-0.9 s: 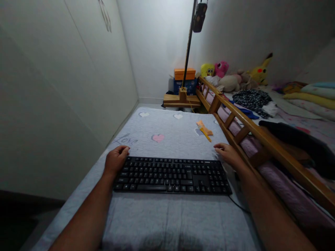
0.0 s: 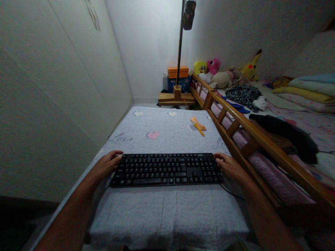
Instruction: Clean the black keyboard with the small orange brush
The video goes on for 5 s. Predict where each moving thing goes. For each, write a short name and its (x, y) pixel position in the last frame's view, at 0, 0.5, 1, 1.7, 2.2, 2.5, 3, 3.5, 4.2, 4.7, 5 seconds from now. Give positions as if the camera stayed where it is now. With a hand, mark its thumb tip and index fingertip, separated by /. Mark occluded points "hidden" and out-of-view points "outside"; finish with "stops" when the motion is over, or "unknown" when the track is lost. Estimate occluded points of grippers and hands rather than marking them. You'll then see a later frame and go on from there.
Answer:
black keyboard: (167, 169) (170, 171) (172, 175) (191, 171) (199, 167) stops
small orange brush: (199, 128) (199, 128) (199, 128) (199, 128) (199, 128) (199, 128) (199, 128) (198, 125) (201, 124) (194, 124) (191, 124)
light orange cloth: (199, 125) (199, 125) (199, 125) (199, 125) (199, 125) (199, 125) (199, 125) (195, 122) (198, 120) (194, 121) (192, 121)
left hand: (124, 156)/(124, 154) (126, 159)/(125, 155) (128, 156)/(128, 151) (162, 134)/(161, 133) (177, 127)/(176, 127) (173, 128)/(171, 124) (165, 144)/(163, 140) (169, 148)/(167, 143) (166, 145)/(164, 139) (170, 148)/(170, 143) (171, 148)/(171, 145)
right hand: (215, 160)/(210, 157) (216, 162)/(212, 159) (225, 173)/(223, 164) (237, 188)/(232, 183) (242, 191)/(238, 194) (235, 174)/(232, 177) (202, 134)/(200, 132) (201, 133)/(198, 133) (200, 128)/(200, 129) unknown

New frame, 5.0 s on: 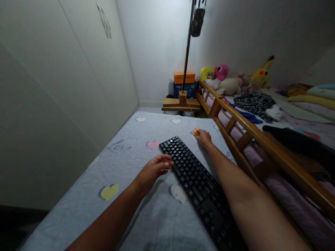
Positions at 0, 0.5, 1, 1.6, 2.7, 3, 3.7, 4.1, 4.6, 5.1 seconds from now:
black keyboard: (199, 185) (199, 185) (199, 185) (199, 185) (199, 185) (199, 185) (199, 185) (202, 192) (206, 186) (212, 180)
small orange brush: (195, 134) (197, 134) (181, 164) (177, 166) (174, 158) (156, 140) (159, 140) (164, 142) stops
light orange cloth: (197, 131) (198, 133) (180, 162) (174, 164) (168, 155) (150, 139) (157, 139) stops
left hand: (171, 164)/(171, 159) (176, 162)/(177, 156) (178, 154)/(179, 153) (173, 158)/(175, 155) (163, 159)/(167, 157) (149, 143)/(151, 139) (154, 148)/(153, 138) (171, 175)/(169, 164) (182, 170)/(178, 159) (191, 163)/(186, 153)
right hand: (197, 137)/(195, 133) (195, 137)/(195, 135) (185, 168)/(178, 162) (181, 170)/(176, 167) (194, 164)/(194, 159) (227, 179)/(226, 174) (247, 211)/(240, 204) (246, 214)/(237, 208) (245, 217)/(237, 209) (250, 207)/(243, 207)

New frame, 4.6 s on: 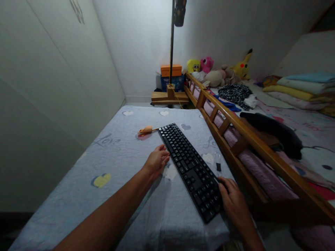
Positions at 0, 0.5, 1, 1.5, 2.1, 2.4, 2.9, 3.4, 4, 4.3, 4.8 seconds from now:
black keyboard: (189, 163) (195, 158) (199, 156) (200, 155) (197, 154) (197, 154) (197, 154) (198, 155) (198, 155) (199, 156) (200, 157)
black wire keycap puller: (219, 167) (219, 167) (220, 165) (216, 160) (168, 148) (149, 135) (149, 135) (149, 134) stops
left hand: (170, 154)/(166, 145) (178, 148)/(174, 140) (184, 147)/(180, 139) (188, 148)/(185, 140) (159, 145)/(158, 147) (145, 138)/(143, 137) (144, 139)/(141, 129) (147, 132)/(144, 129) (183, 155)/(183, 146) (188, 152)/(185, 147) (187, 155)/(185, 148)
right hand: (220, 183)/(216, 179) (225, 175)/(220, 177) (221, 169)/(224, 171) (217, 165)/(218, 166) (196, 164)/(192, 159) (212, 172)/(210, 168) (219, 189)/(222, 179) (211, 200)/(222, 179) (217, 170)/(215, 165) (213, 159)/(210, 156) (210, 159)/(207, 155)

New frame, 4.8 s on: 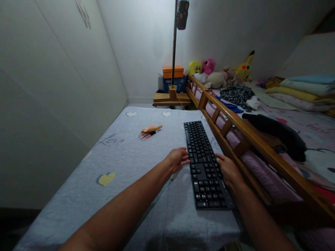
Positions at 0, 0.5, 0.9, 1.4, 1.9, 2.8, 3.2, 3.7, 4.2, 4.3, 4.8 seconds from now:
black keyboard: (203, 158) (201, 156) (192, 158) (170, 166) (161, 166) stops
left hand: (189, 156)/(187, 149) (188, 155)/(186, 150) (176, 160)/(175, 156) (161, 185)/(160, 180) (155, 187)/(155, 183) (118, 161)/(117, 156) (117, 168)/(115, 161) (114, 158)/(113, 153) (98, 151)/(97, 149) (97, 151)/(95, 150) (96, 152)/(94, 150)
right hand: (212, 160)/(209, 156) (210, 158)/(207, 154) (203, 156)/(199, 151) (185, 156)/(179, 154) (175, 153)/(169, 154) (207, 157)/(203, 155) (207, 157)/(204, 155) (208, 158)/(206, 157) stops

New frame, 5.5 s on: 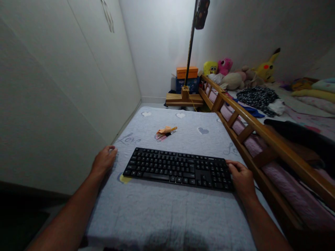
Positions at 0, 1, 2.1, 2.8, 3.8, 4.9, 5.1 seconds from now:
small orange brush: (170, 130) (170, 130) (170, 130) (170, 130) (166, 131) (169, 130) (177, 138)
left hand: (117, 149)/(115, 148) (122, 145)/(122, 142) (138, 146)/(139, 145) stops
right hand: (229, 164)/(225, 163) (230, 164)/(227, 163) (230, 165)/(226, 162) (234, 156)/(230, 153) (171, 131)/(169, 129) (178, 129)/(176, 130) (182, 133)/(183, 135)

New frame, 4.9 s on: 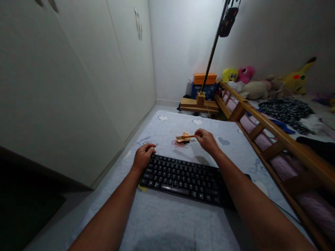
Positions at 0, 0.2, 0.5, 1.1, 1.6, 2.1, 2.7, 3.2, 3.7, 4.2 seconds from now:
small orange brush: (188, 137) (199, 147) (215, 172) (214, 174) (218, 176) (214, 177) (220, 175) (237, 173) stops
right hand: (196, 136)/(195, 137) (203, 142)/(203, 145) (217, 161)/(216, 164) (209, 170)/(206, 175) (217, 170)/(214, 174) (212, 172)/(209, 177) (220, 169)/(216, 177) (233, 167)/(229, 170) stops

